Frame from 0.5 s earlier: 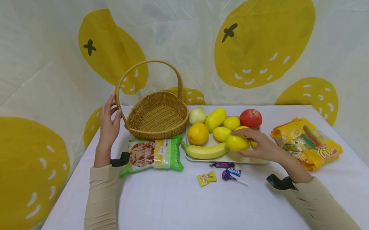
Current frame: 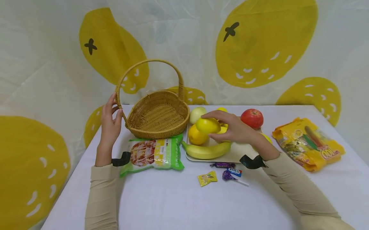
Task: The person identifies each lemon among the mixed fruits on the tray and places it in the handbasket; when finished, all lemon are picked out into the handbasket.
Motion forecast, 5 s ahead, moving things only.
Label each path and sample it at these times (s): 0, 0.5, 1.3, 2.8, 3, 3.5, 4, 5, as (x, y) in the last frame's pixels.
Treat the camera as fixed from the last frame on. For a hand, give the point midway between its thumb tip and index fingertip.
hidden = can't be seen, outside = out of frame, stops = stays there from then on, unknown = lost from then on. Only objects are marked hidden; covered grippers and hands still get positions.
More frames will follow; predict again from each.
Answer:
yellow lemon: (208, 126) (181, 118) (160, 123) (159, 131) stops
right hand: (210, 128) (182, 118) (159, 124) (164, 128) (170, 134) (201, 138) (223, 133) (222, 138)

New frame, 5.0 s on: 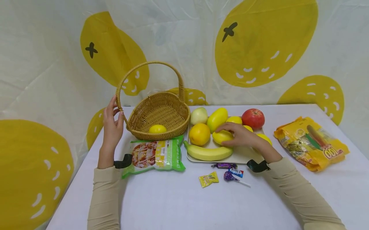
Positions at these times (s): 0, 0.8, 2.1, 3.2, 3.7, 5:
yellow lemon: (223, 137) (199, 122) (168, 125) (169, 128) stops
right hand: (222, 138) (200, 123) (168, 125) (175, 124) (186, 119) (231, 118)

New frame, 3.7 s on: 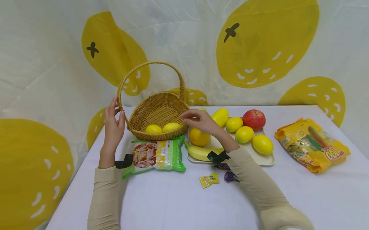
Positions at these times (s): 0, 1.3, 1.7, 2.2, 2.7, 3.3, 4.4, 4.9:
yellow lemon: (234, 125) (234, 125) (232, 128) (225, 133) (220, 128) (193, 112) (177, 117) (176, 123)
right hand: (187, 119) (232, 119) (231, 127) (226, 133) (221, 128) (196, 112) (177, 116) (177, 122)

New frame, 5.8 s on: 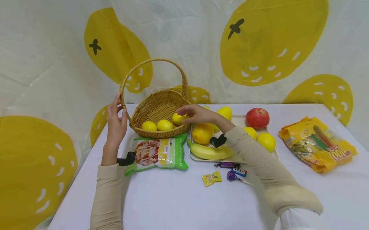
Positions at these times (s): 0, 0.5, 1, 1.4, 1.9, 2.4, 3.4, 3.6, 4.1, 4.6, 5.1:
yellow lemon: (248, 134) (248, 134) (248, 134) (248, 134) (247, 136) (244, 138) (220, 122) (210, 117) (182, 114) (176, 119) (175, 125)
right hand: (183, 117) (196, 123) (218, 128) (240, 132) (249, 137) (243, 138) (224, 122) (213, 116) (183, 112) (176, 116) (179, 122)

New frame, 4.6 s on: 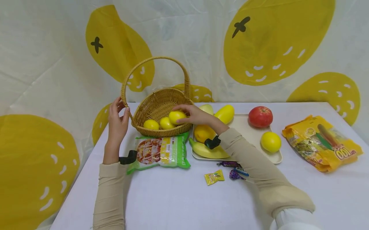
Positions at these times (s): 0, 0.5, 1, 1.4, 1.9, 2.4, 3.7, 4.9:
yellow lemon: (270, 142) (270, 142) (270, 142) (270, 142) (270, 142) (270, 142) (265, 145) (254, 138)
right hand: (178, 115) (181, 121) (182, 120) (189, 122) (218, 127) (254, 130) (263, 146) (258, 138)

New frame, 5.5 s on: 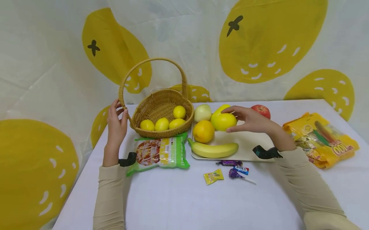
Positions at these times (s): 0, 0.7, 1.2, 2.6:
yellow lemon: (225, 122) (188, 108) (185, 113) (183, 116)
right hand: (229, 122) (191, 107) (185, 111) (189, 119)

